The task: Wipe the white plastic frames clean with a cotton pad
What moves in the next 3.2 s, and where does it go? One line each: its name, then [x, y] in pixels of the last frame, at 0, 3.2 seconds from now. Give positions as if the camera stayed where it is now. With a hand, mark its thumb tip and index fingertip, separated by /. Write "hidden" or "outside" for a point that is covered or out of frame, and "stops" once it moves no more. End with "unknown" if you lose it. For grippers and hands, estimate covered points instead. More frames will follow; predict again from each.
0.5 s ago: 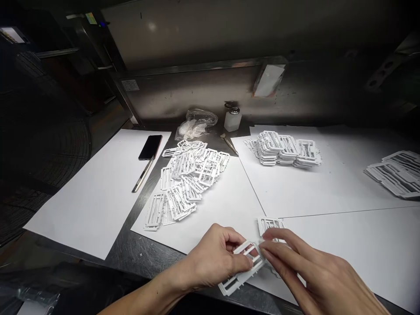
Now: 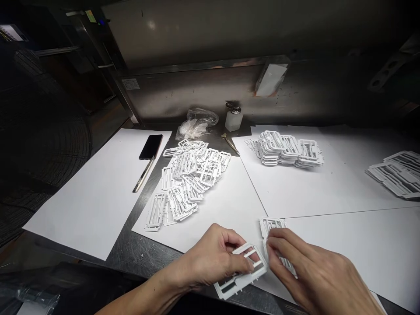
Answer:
white plastic frame: [240, 271] [217, 249]
left hand: [256, 268]/[258, 263] [213, 214]/[235, 232]
right hand: [278, 252]/[269, 250] [250, 237]/[244, 228]

